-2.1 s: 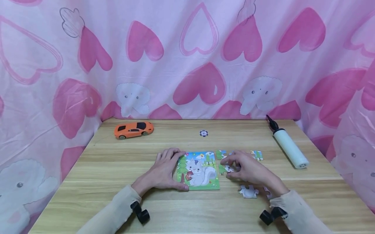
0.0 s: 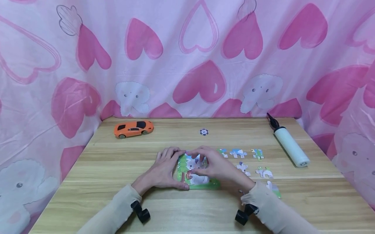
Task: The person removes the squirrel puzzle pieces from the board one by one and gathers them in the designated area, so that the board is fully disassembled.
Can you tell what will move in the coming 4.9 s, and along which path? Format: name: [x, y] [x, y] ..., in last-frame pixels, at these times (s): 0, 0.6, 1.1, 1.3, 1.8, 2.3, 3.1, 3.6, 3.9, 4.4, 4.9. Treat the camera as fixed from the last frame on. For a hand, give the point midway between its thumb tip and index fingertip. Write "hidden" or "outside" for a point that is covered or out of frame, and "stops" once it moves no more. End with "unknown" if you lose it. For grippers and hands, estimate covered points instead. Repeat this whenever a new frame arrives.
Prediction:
puzzle corner piece with tree trunk and acorn: [184, 178] [184, 178] [184, 178] [184, 178] [186, 177] [188, 172] [205, 146] [222, 136] [229, 140] [230, 169] [229, 185]
right hand: [190, 164] [187, 176] [187, 179] [187, 178] [187, 178] [188, 176] [207, 147] [225, 136] [233, 142] [233, 169] [231, 185]

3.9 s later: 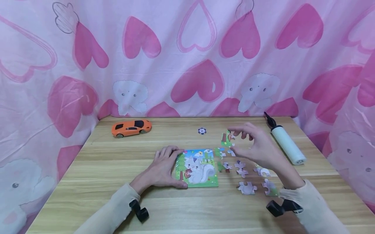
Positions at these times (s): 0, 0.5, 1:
puzzle corner piece with tree trunk and acorn: [227, 139] [228, 167] [227, 183]
right hand: [231, 140] [231, 168] [229, 183]

